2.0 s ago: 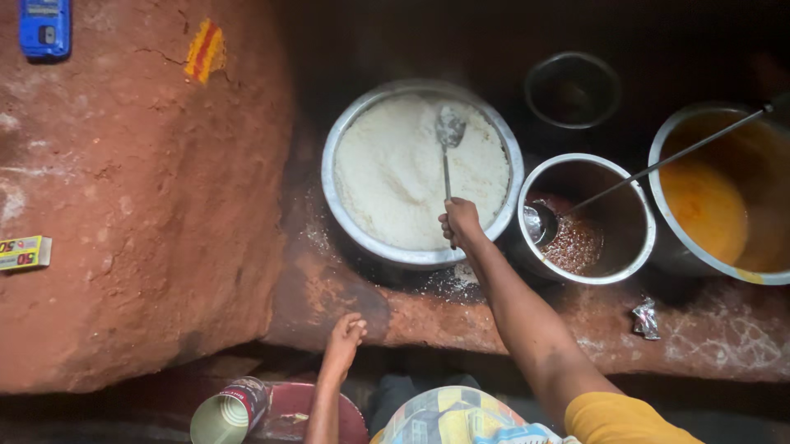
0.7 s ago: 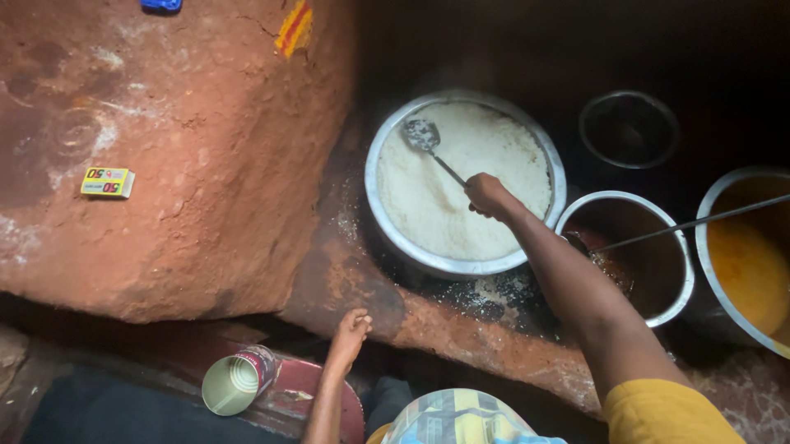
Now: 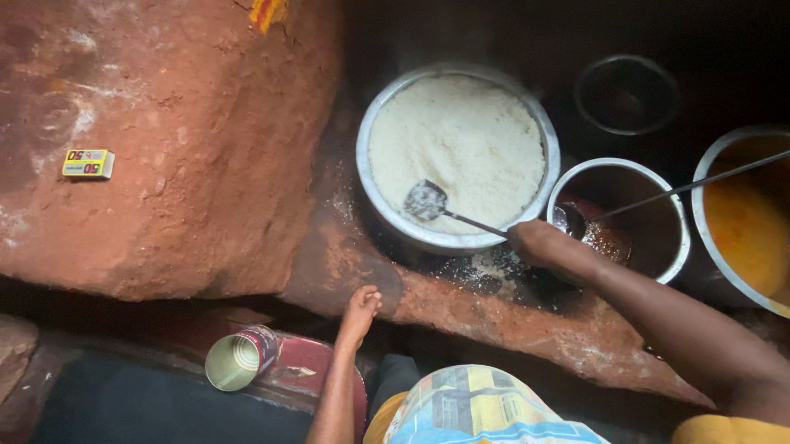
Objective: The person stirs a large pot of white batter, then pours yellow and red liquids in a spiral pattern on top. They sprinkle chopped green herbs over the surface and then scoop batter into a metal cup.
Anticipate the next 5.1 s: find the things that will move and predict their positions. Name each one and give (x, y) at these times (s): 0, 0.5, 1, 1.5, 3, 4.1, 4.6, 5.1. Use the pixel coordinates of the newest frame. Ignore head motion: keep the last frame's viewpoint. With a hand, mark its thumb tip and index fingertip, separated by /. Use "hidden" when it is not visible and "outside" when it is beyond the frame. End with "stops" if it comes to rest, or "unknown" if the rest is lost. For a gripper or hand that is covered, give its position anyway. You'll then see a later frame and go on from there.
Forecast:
long-handled flat metal spatula: (454, 216) (485, 174) (458, 162) (513, 148) (528, 204) (482, 244) (473, 225) (482, 217)
left hand: (378, 295)/(377, 287) (387, 302)/(385, 295) (375, 313)/(374, 306) (374, 305)/(373, 298) (378, 305)/(377, 299) (386, 299)/(390, 293) (378, 307)/(382, 302) (371, 319)/(372, 313)
right hand: (515, 236)/(520, 242) (535, 210)/(532, 202) (496, 205)/(492, 200) (552, 176)/(555, 181) (545, 262)/(544, 260) (486, 298)/(484, 294) (485, 282)/(484, 278) (535, 265)/(532, 250)

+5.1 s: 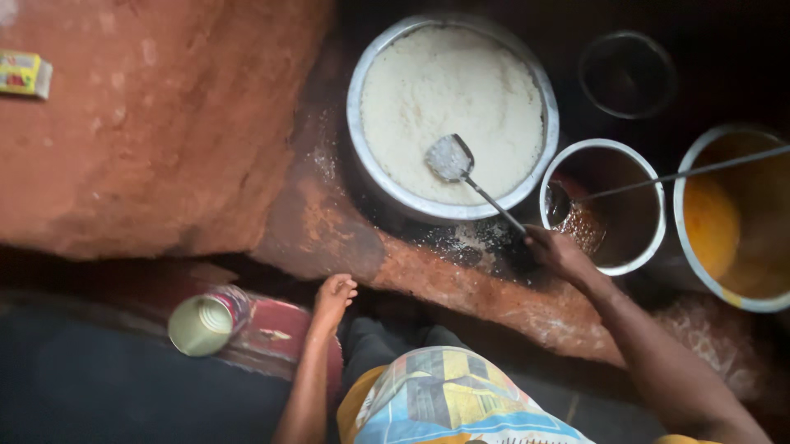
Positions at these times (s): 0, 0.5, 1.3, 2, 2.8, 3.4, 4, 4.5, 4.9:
long-handled flat metal spatula: (476, 187) (499, 143) (482, 165) (425, 119) (433, 71) (485, 59) (507, 110) (482, 92) (425, 129)
left hand: (350, 283)/(351, 277) (403, 289)/(397, 283) (385, 295)/(373, 285) (381, 299)/(369, 289) (365, 319)/(356, 309) (359, 316)/(350, 304) (345, 271)/(342, 261) (325, 284)/(323, 273) (325, 277)/(322, 267)
right hand: (525, 240)/(523, 225) (576, 152)/(567, 164) (554, 145)/(544, 143) (488, 107)/(489, 102) (484, 69)/(490, 68) (532, 71)/(534, 74) (518, 160)/(518, 162) (511, 143)/(509, 144) (468, 175)/(468, 176)

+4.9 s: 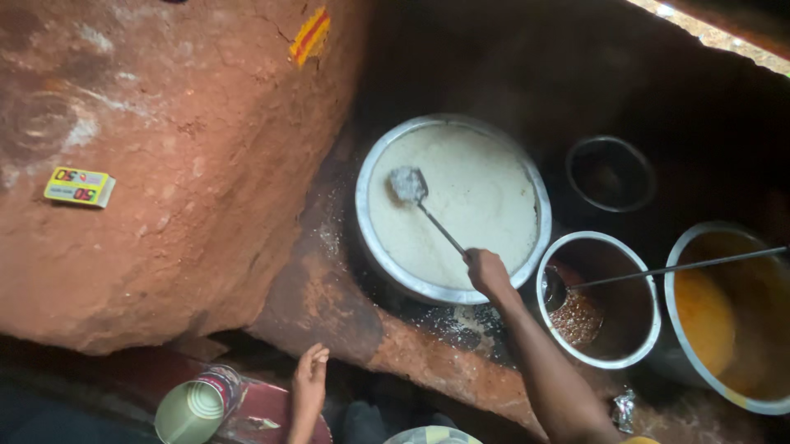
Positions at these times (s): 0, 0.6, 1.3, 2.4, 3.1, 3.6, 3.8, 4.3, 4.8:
long-handled flat metal spatula: (428, 215) (415, 226) (465, 172) (434, 257) (493, 236) (499, 198) (511, 194) (529, 213) (521, 266)
left hand: (321, 358)/(319, 346) (318, 360)/(318, 348) (309, 377)/(306, 365) (311, 352)/(312, 340) (309, 349)/(310, 336) (306, 355)/(308, 342) (304, 360)/(306, 346) (309, 354)/(311, 343) (307, 352)/(308, 339)
right hand: (469, 260)/(468, 260) (450, 276)/(448, 274) (493, 209)/(491, 208) (475, 307)/(471, 306) (513, 291)/(508, 287) (524, 244)/(519, 241) (538, 235)/(536, 232) (558, 252)/(554, 253) (533, 314)/(536, 319)

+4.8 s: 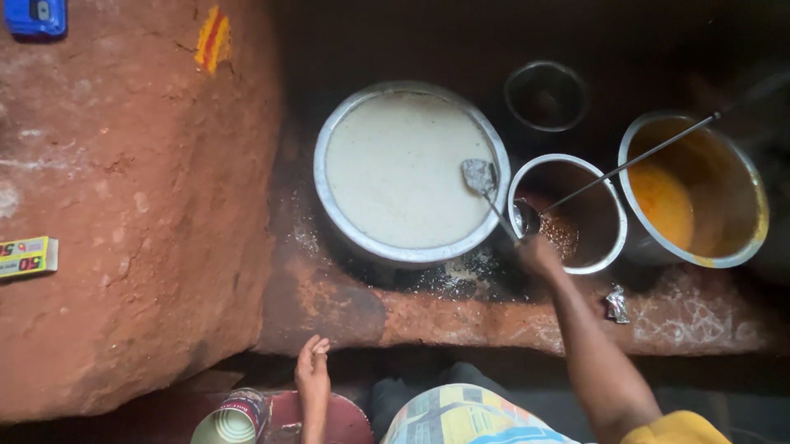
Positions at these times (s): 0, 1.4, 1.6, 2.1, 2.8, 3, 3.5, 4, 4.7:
long-handled flat metal spatula: (492, 206) (457, 186) (457, 191) (465, 196) (408, 124) (418, 133) (427, 131) (457, 140) (468, 149)
left hand: (319, 350)/(317, 338) (359, 399)/(351, 386) (366, 398)/(357, 386) (374, 381)/(367, 367) (346, 371)/(340, 361) (339, 365)/(334, 355) (331, 357)/(328, 347) (330, 356)/(327, 346) (328, 349)/(326, 338)
right hand: (516, 246)/(519, 250) (477, 248)/(480, 256) (476, 248)/(479, 257) (502, 250)/(499, 239) (438, 155)/(436, 151) (449, 161)/(447, 158) (457, 164)/(456, 162) (491, 168)/(487, 167) (502, 188)/(500, 185)

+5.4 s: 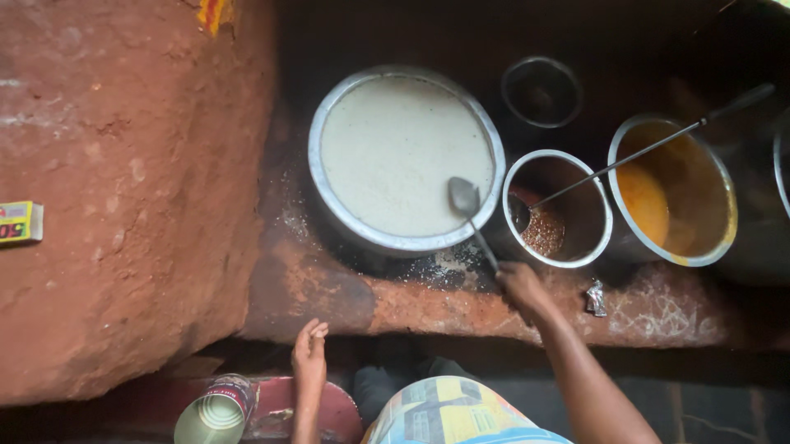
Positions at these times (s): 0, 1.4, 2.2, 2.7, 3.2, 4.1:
long-handled flat metal spatula: (475, 229) (417, 148) (394, 125) (379, 134) (372, 155) (380, 184)
left hand: (317, 333)/(316, 321) (314, 360)/(309, 349) (308, 378)/(302, 368) (306, 375)/(300, 364) stops
right hand: (500, 276)/(493, 272) (443, 184)/(439, 185) (421, 158)/(416, 163) (414, 164)/(412, 173) (411, 178)/(410, 183) (428, 207)/(424, 205)

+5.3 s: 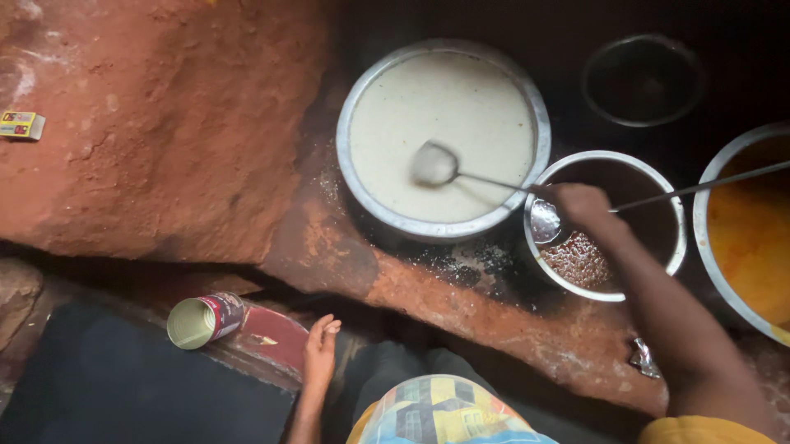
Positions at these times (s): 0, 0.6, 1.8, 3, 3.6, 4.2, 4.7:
long-handled flat metal spatula: (473, 178) (431, 160) (442, 186) (551, 135) (510, 184) (430, 224) (403, 199)
left hand: (332, 327)/(331, 316) (329, 349)/(327, 340) (330, 354)/(328, 344) (328, 348)/(327, 340) (328, 331)/(331, 318) (294, 343)/(305, 328) (277, 350)/(286, 336)
right hand: (551, 207)/(530, 185) (489, 187)/(473, 176) (510, 210)/(493, 199) (650, 134)/(646, 129) (529, 237)/(530, 233) (426, 273)/(424, 269) (411, 247)/(412, 241)

